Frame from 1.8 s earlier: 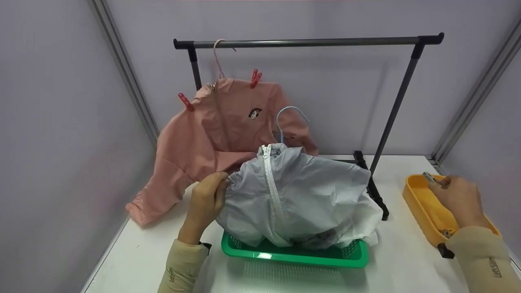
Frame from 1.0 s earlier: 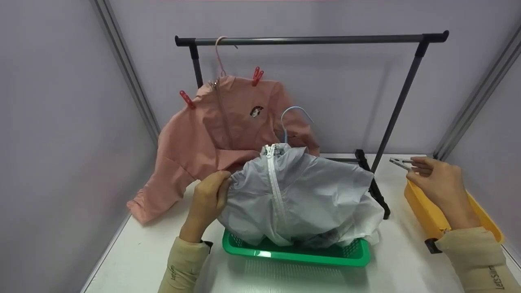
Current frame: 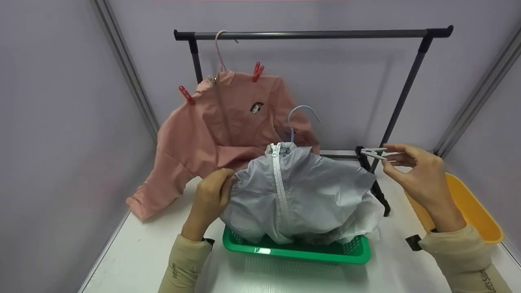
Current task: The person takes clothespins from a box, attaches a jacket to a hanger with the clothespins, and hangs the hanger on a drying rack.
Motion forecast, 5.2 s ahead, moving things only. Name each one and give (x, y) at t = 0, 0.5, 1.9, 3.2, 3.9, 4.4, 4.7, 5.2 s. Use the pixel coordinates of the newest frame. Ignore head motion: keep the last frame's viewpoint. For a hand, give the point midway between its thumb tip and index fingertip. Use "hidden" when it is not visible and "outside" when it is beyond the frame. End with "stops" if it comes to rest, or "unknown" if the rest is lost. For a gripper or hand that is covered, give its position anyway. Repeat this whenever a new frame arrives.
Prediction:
gray clothespin: (374, 153) (362, 153) (315, 160) (294, 162) (276, 167) (269, 168) stops
right hand: (384, 155) (371, 153) (321, 159) (298, 159) (278, 165) (268, 168) stops

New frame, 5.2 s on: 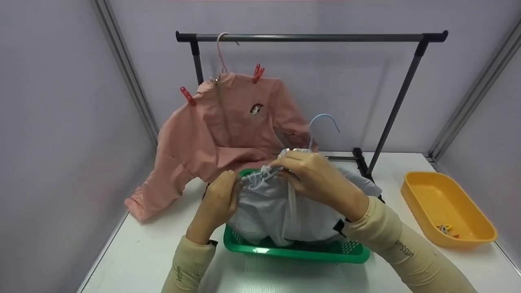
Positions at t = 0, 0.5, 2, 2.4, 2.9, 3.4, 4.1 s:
right hand: (272, 171) (272, 169) (261, 169) (271, 170) (308, 164) (339, 155) (374, 148)

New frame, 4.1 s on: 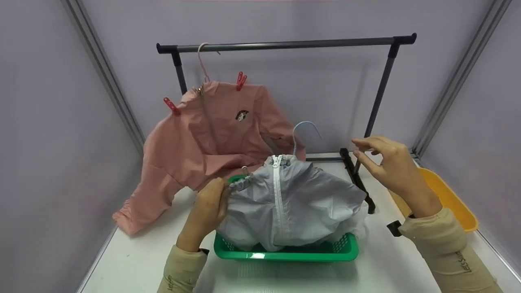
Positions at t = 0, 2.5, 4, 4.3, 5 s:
gray clothespin: hidden hidden hidden (418, 192) (399, 177)
right hand: (353, 148) (429, 222) unknown

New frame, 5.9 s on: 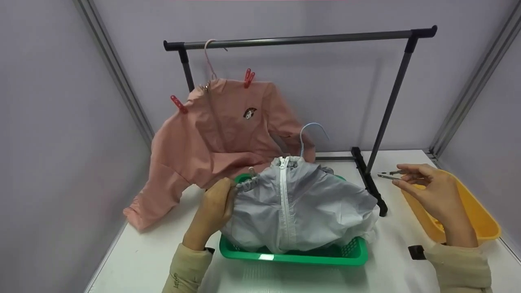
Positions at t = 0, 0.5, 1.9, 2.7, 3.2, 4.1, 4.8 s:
gray clothespin: (391, 175) (381, 178) (353, 179) (341, 181) (339, 179) (337, 180) (328, 164)
right hand: (395, 176) (386, 177) (362, 180) (352, 183) (349, 182) (342, 181) (342, 172)

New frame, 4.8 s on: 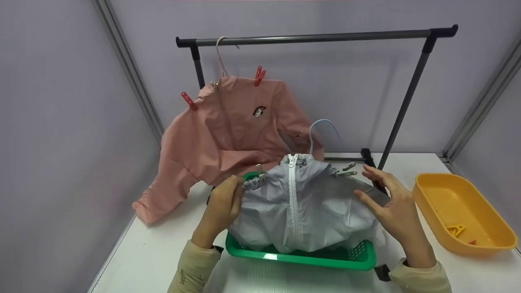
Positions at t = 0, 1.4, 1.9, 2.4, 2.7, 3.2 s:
gray jacket on a blue hanger: (304, 205) (296, 180) (297, 183) (292, 187) (290, 187) (287, 191)
gray clothespin: (260, 171) (241, 141) (242, 143) (237, 147) (237, 147) (237, 152)
gray clothespin: (344, 171) (326, 125) stops
left hand: (244, 186) (221, 156) stops
right hand: (359, 181) (365, 181) (365, 201) (343, 227) (334, 231) (328, 235)

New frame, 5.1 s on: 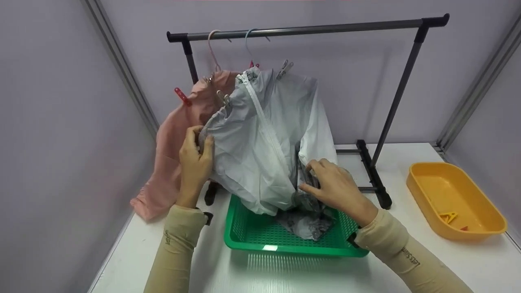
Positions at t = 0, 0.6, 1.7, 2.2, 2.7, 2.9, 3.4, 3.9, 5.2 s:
left hand: (207, 133) (222, 163) (233, 176) (234, 176) (235, 176) (235, 175) (236, 178) stops
right hand: (302, 180) (298, 196) (299, 189) (301, 191) (302, 191) (302, 192) (303, 189) (304, 181) (307, 134)

